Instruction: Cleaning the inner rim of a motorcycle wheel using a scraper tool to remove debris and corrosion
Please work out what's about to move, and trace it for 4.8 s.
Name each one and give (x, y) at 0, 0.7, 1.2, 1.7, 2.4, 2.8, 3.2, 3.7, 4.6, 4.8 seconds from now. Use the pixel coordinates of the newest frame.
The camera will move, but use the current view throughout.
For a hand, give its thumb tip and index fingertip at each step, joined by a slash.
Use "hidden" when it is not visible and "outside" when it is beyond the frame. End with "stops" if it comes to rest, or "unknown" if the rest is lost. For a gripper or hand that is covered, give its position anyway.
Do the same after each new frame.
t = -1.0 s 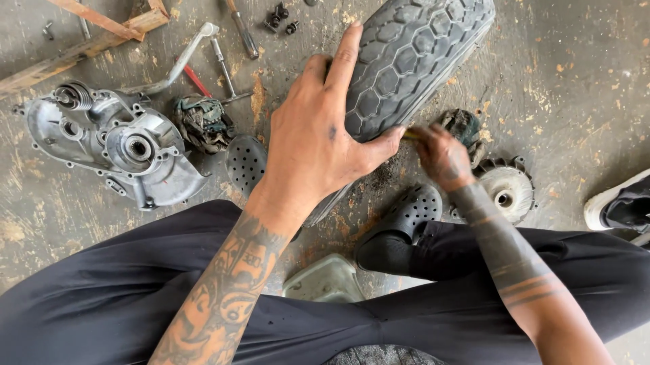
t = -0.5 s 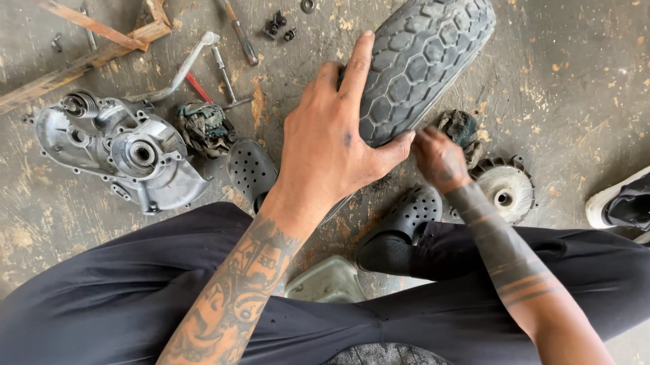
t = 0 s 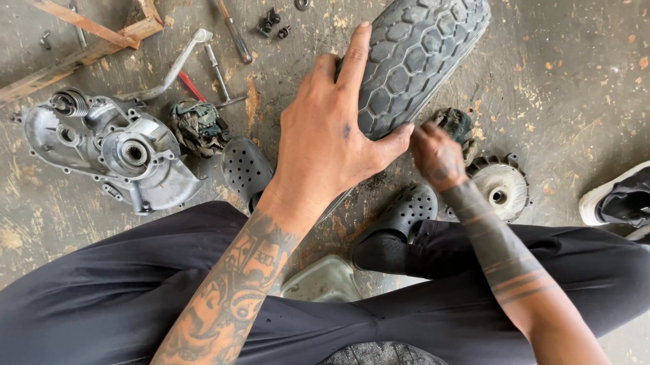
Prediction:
gray treaded tire on metal rim: (394, 86) (393, 84) (396, 90) (403, 97) (383, 97) (374, 106) (390, 109) (396, 108) (412, 109) (411, 110)
yellow-handled scraper tool: hidden hidden (387, 161) (381, 168) (372, 175) (390, 145) (379, 167) (354, 196) (368, 189) (346, 203)
left hand: (402, 122)/(361, 23) (402, 124)/(363, 21) (397, 127)/(360, 24) (385, 132)/(353, 28) (361, 135)/(322, 37) (363, 133)/(320, 37) (366, 138)/(335, 39) (366, 142)/(341, 43) (370, 145)/(341, 52) (370, 150)/(345, 56)
right hand: (415, 136)/(411, 128) (403, 157)/(398, 148) (394, 167)/(383, 157) (391, 174)/(380, 164) (388, 177)/(379, 166) (398, 158)/(391, 144) (383, 181)/(376, 165) (362, 203)/(350, 192) (366, 199)/(359, 193) (355, 208)/(343, 197)

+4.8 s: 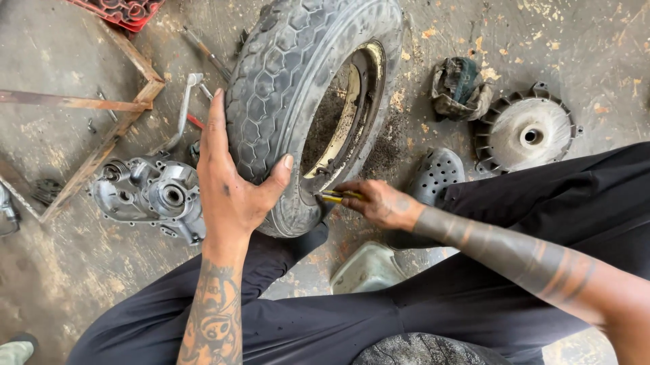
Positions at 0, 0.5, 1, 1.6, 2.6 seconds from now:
yellow-handled scraper tool: (339, 197) (344, 181) (350, 170) (346, 173) (352, 169)
right hand: (347, 199)/(337, 191) (353, 182)/(342, 177) (359, 175)/(346, 166) (360, 176)/(344, 167) (364, 175)/(349, 166)

